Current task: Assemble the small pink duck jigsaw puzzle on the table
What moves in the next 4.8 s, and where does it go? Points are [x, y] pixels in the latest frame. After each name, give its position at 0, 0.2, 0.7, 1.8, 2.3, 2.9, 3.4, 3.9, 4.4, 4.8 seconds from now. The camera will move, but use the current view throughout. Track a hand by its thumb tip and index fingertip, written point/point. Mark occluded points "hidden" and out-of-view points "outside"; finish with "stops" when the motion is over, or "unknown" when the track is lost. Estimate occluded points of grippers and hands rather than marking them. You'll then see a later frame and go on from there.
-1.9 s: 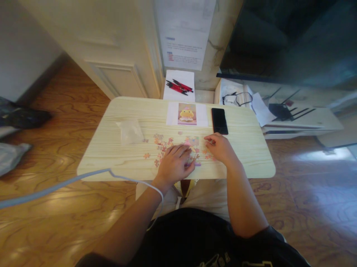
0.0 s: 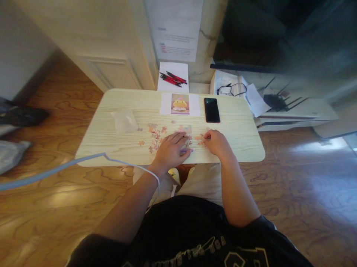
left hand: [190, 150]/[191, 139] [190, 151]/[191, 139] [190, 152]/[190, 138] [178, 143]/[179, 136] [173, 148]/[175, 139] [163, 147]/[162, 138] [163, 147]/[162, 138] [181, 150]/[184, 145] [170, 153]/[172, 148] [151, 153]/[152, 149]
right hand: [205, 139]/[205, 140] [202, 134]/[200, 132] [188, 124]/[184, 125] [193, 133]/[188, 129] [182, 143]/[176, 137] [174, 122]/[171, 122] [181, 123]/[178, 122] [205, 133]/[204, 133] [187, 139]/[184, 138] [183, 132]/[179, 131]

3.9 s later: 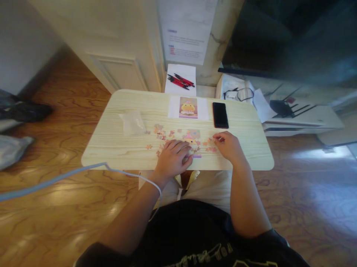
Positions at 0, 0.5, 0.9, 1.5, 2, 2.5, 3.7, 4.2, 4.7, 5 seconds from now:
left hand: [191, 156]/[193, 151] [179, 158]/[181, 153] [160, 158]/[161, 153] [173, 162]/[172, 150] [189, 164]/[191, 156] [197, 163]/[201, 155] [191, 163]/[195, 154] [163, 160]/[164, 150] [155, 158]/[155, 149] [156, 157]/[157, 152]
right hand: [215, 139]/[213, 138] [197, 144]/[193, 143] [193, 137]/[189, 136] [197, 148]/[192, 147] [214, 151]/[207, 150] [225, 150]/[218, 147] [217, 147]/[212, 141] [180, 145]/[175, 142] [190, 134]/[184, 131] [177, 145]/[172, 142]

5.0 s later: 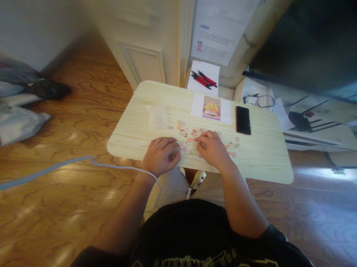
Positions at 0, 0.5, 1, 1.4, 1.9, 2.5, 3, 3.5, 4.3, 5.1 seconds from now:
small grey puzzle piece: [171, 128] [171, 128] [171, 128] [171, 128] [171, 128] [170, 129] [174, 131] [201, 138] [215, 134] [206, 131]
left hand: [177, 153]/[179, 148] [176, 155]/[176, 149] [169, 150]/[169, 140] [167, 151]/[168, 142] [173, 144]/[171, 129] [173, 138]/[173, 130] [175, 133]/[175, 133] [200, 138]/[202, 135] [200, 142]/[203, 139] [202, 148]/[207, 144]
right hand: [200, 144]/[195, 140] [187, 150]/[186, 145] [183, 154]/[181, 150] [180, 153]/[177, 147] [183, 151]/[181, 144] [184, 151]/[182, 145] [191, 151]/[189, 144] [208, 141]/[205, 138] [218, 133]/[216, 131] [211, 129]/[205, 129]

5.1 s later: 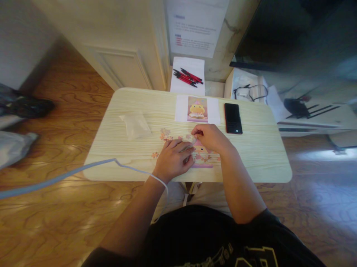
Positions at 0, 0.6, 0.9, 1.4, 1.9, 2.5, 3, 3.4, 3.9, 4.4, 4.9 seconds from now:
small grey puzzle piece: [194, 136] [193, 137] [192, 137] [210, 133] [205, 139] [199, 137] [194, 137] [194, 136] [196, 128] [195, 131] [195, 131]
left hand: [190, 157]/[195, 152] [192, 157]/[195, 152] [192, 157]/[195, 153] [193, 158]/[197, 147] [194, 158]/[197, 144] [191, 159]/[196, 152] [193, 160]/[197, 155] [192, 161]/[197, 156] [192, 159]/[196, 154] [189, 153]/[195, 149] [165, 146]/[170, 146]
right hand: [198, 134]/[191, 135] [197, 136]/[190, 137] [196, 136]/[190, 137] [213, 133]/[209, 132] [207, 143]/[204, 137] [206, 138]/[199, 135] [196, 138]/[193, 137] [197, 136]/[194, 136] [199, 128]/[195, 127] [208, 147]/[205, 143] [208, 155]/[202, 152]

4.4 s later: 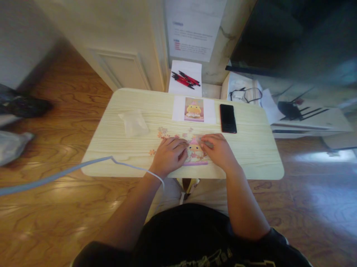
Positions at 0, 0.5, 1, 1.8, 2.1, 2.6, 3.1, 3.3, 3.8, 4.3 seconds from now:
small pink puzzle piece: hidden hidden hidden hidden hidden [161, 139] [161, 140] [161, 140] [160, 143] [204, 145]
left hand: [185, 151]/[190, 147] [161, 143]/[166, 143] [160, 153]/[164, 140] [151, 150]/[154, 145] [158, 153]/[160, 142] [155, 150]/[158, 143] [156, 150]/[159, 143] [156, 150]/[159, 143] [155, 150]/[159, 143] [193, 159]/[197, 152]
right hand: [203, 145]/[200, 142] [203, 152]/[197, 150] [171, 143]/[160, 134] [175, 142]/[170, 139] [176, 145]/[170, 143] [164, 142]/[165, 142] [163, 145]/[164, 142] [163, 144]/[164, 143] [164, 146]/[161, 145] [209, 146]/[205, 143]

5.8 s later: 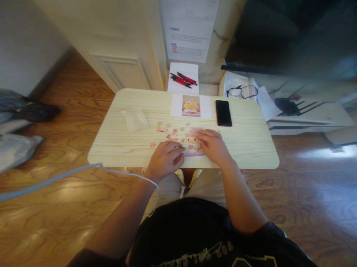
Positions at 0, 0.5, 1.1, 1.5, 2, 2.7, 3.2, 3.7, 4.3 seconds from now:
left hand: [182, 156]/[186, 152] [190, 170]/[196, 165] [188, 166]/[192, 157] [185, 166]/[188, 156] [167, 155]/[168, 149] [165, 152]/[165, 144] [166, 152]/[164, 139] [167, 145]/[163, 132] [159, 124]/[157, 125]
right hand: [200, 141]/[194, 137] [200, 149]/[199, 149] [199, 152]/[191, 149] [201, 152]/[192, 149] [177, 147]/[173, 146] [169, 134]/[168, 132] [165, 134]/[164, 132] [188, 129]/[183, 125] [202, 127]/[198, 123]

